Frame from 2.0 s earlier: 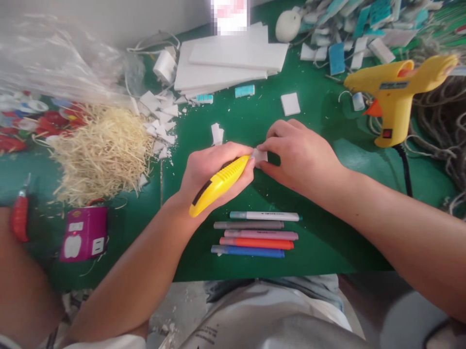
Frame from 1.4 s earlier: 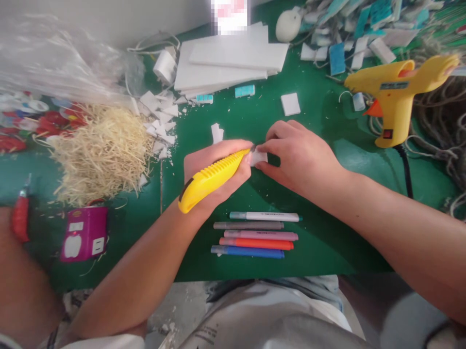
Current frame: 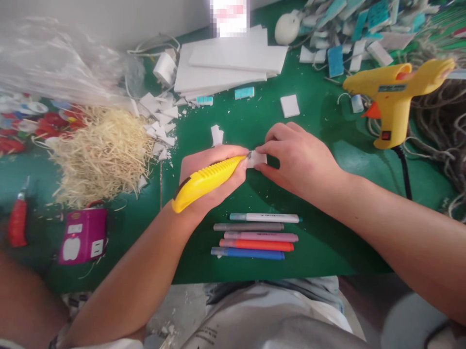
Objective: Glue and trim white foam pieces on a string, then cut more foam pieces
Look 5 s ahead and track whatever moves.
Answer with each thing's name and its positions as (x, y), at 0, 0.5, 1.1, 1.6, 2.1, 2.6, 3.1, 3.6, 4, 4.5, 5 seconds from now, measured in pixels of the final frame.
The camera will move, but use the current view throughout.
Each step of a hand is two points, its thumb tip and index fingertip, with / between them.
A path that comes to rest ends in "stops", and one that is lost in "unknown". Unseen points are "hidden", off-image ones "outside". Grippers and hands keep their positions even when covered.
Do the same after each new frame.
yellow utility knife: (209, 180) (204, 183) (208, 183) (213, 185) (208, 188) (210, 185) (211, 187) (213, 188) (211, 190) (209, 188) (213, 188)

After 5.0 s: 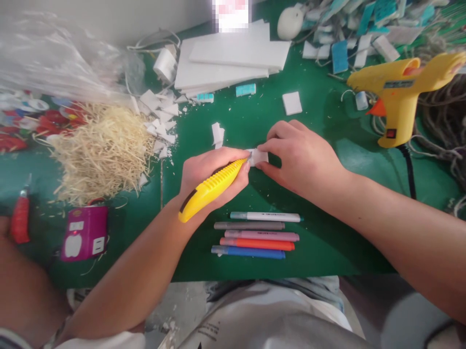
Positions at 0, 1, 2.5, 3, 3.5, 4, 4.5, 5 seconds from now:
yellow utility knife: (213, 187) (209, 184) (212, 182) (206, 185) (217, 178) (217, 177) (221, 184) (210, 184)
left hand: (244, 161)/(247, 157) (242, 160)/(247, 152) (245, 160)/(248, 153) (241, 160)/(246, 153) (251, 157)/(251, 148) (250, 156)/(250, 147) (252, 159)/(257, 157) (243, 161)/(247, 156)

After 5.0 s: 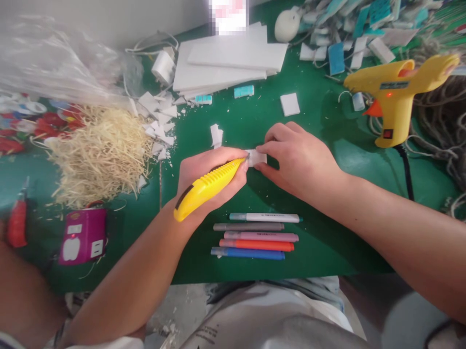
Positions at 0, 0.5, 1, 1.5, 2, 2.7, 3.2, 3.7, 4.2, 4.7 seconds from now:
yellow utility knife: (209, 186) (207, 188) (201, 190) (201, 192) (201, 196) (207, 182) (214, 183) (216, 188) (184, 191) (213, 178)
small white foam piece: (256, 158) (255, 158) (254, 158) (254, 158) (254, 158) (257, 158) (258, 158) (259, 158) (256, 158) (249, 165)
left hand: (242, 162)/(246, 158) (242, 164)/(245, 159) (238, 165)/(242, 160) (237, 167)/(243, 165) (236, 169)/(242, 167) (241, 157)/(244, 151) (248, 160)/(249, 154) (246, 164)/(250, 163) (231, 159)/(233, 153) (243, 165)/(237, 131)
right hand: (259, 161)/(260, 158) (259, 159)/(259, 158) (260, 161)/(259, 158) (261, 160)/(260, 159) (260, 160)/(259, 159) (261, 160)/(259, 159) (260, 159)/(259, 159) (259, 160)/(260, 158) (261, 161)/(257, 155) (255, 166)/(241, 139)

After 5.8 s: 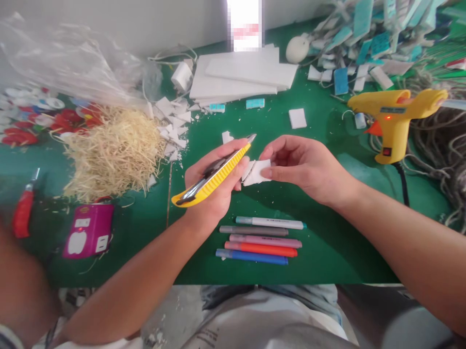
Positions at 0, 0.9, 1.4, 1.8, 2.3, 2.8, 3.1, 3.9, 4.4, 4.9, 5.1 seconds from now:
yellow utility knife: (215, 175) (196, 155) (121, 135) (146, 152) (191, 183) (193, 184) (203, 187) (215, 165) (214, 162) (216, 164) (221, 169)
small white foam piece: (258, 172) (269, 165) (267, 166) (271, 163) (268, 163) (266, 161) (265, 163) (254, 170) (254, 170) (259, 168) (264, 158)
left hand: (254, 159)/(248, 145) (224, 142)/(223, 127) (154, 102)/(141, 103) unknown
right hand: (258, 176)/(265, 161) (274, 157)/(267, 158) (272, 164)/(262, 157) (268, 171)/(267, 151) (273, 169)/(268, 157) (276, 164)/(269, 159) (274, 166)/(262, 157) (254, 186)/(259, 178) (252, 185)/(262, 185) (260, 175)/(266, 175) (265, 156)/(269, 161)

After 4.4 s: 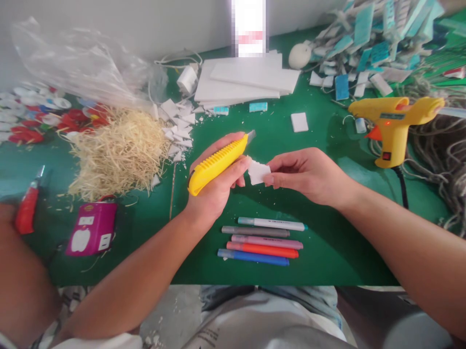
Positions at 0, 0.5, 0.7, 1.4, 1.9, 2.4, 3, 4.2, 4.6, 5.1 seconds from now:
yellow utility knife: (219, 163) (221, 165) (225, 170) (223, 166) (209, 169) (216, 182) (213, 184) (231, 186) stops
small white foam piece: (258, 172) (262, 169) (267, 160) (264, 163) (264, 168) (267, 168) (263, 170) (266, 172) stops
left hand: (252, 158)/(243, 137) (255, 160)/(243, 135) (257, 165)/(249, 140) (254, 161)/(246, 137) (242, 153)/(237, 140) (250, 168)/(248, 157) (249, 170)/(249, 159) (259, 176)/(263, 168) stops
right hand: (256, 186)/(265, 186) (263, 176)/(269, 177) (268, 158)/(272, 163) (267, 159)/(268, 160) (273, 169)/(266, 161) (280, 171)/(265, 161) (269, 177)/(265, 162) (270, 176)/(256, 164) stops

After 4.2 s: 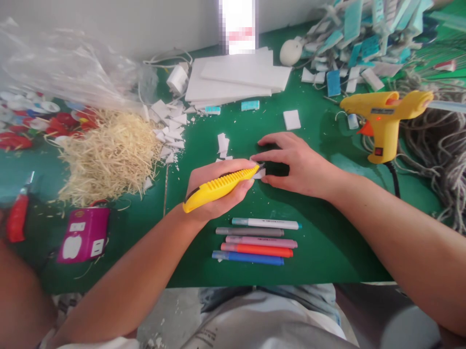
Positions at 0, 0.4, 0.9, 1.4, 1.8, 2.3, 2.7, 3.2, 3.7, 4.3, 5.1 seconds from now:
left hand: (249, 177)/(254, 168) (250, 177)/(255, 169) (250, 177)/(256, 170) (247, 175)/(254, 170) (247, 174)/(254, 169) (249, 175)/(256, 170) (253, 177)/(259, 171) (251, 179)/(256, 172) (255, 175)/(259, 172) (256, 176)/(262, 173) (258, 177)/(264, 176)

